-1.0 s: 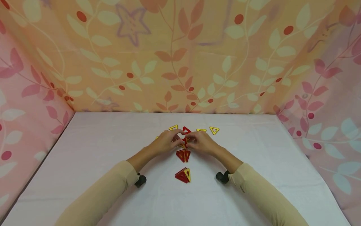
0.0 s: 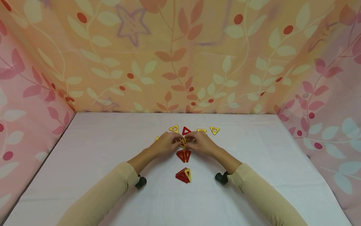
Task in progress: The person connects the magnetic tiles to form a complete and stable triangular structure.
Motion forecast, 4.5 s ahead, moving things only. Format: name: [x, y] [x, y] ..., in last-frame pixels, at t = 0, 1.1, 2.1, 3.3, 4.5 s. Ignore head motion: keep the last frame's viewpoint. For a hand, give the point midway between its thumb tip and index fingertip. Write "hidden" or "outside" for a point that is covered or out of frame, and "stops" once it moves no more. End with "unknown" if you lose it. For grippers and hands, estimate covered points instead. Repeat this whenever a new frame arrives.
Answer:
yellow and red triangular magnetic tile: [158, 140] [158, 140] [165, 142] [173, 142] [176, 143]
left hand: [182, 143] [154, 137] [164, 139] [172, 139] [175, 138]

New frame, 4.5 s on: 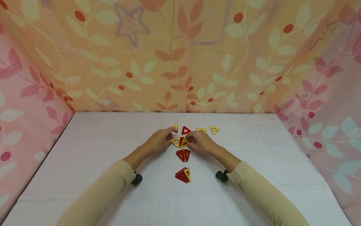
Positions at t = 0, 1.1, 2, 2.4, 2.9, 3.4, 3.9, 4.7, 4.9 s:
left hand: [175, 138] [179, 135] [181, 136] [183, 136] [182, 138] [176, 128] [171, 125] [174, 126] [175, 126]
right hand: [185, 142] [185, 143] [185, 143] [185, 142] [185, 143] [189, 131] [189, 130] stops

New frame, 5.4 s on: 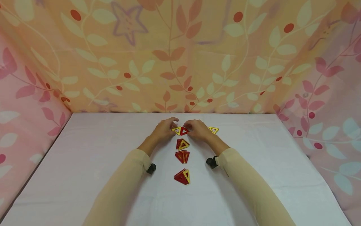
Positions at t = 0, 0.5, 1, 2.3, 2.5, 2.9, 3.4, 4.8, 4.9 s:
yellow and red triangular magnetic tile: hidden hidden hidden hidden hidden [200, 132] [200, 134] [188, 136] [188, 136]
right hand: [185, 130] [185, 130] [184, 130] [186, 130] [192, 129] [201, 130] [200, 132] [189, 134] [189, 134]

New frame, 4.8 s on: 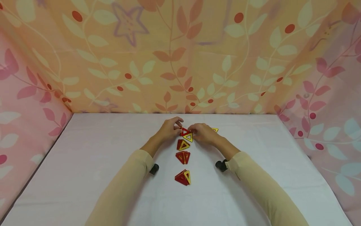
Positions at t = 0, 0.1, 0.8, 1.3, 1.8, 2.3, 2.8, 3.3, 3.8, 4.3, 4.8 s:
right hand: [189, 135] [189, 134] [189, 137] [189, 136] [189, 136] [189, 134] [187, 131] [185, 128] [185, 130] stops

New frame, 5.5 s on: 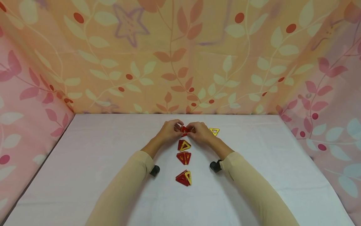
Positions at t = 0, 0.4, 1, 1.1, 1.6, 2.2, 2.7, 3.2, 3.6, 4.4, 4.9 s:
yellow and red triangular magnetic tile: [215, 131] [215, 131] [215, 131] [215, 131] [214, 131] [214, 131] [210, 132] [203, 132] [200, 133] [192, 133] [192, 134]
right hand: [186, 132] [187, 133] [187, 134] [188, 134] [200, 131] [218, 130] [212, 131] [204, 131] [200, 132] [194, 132] [193, 132]

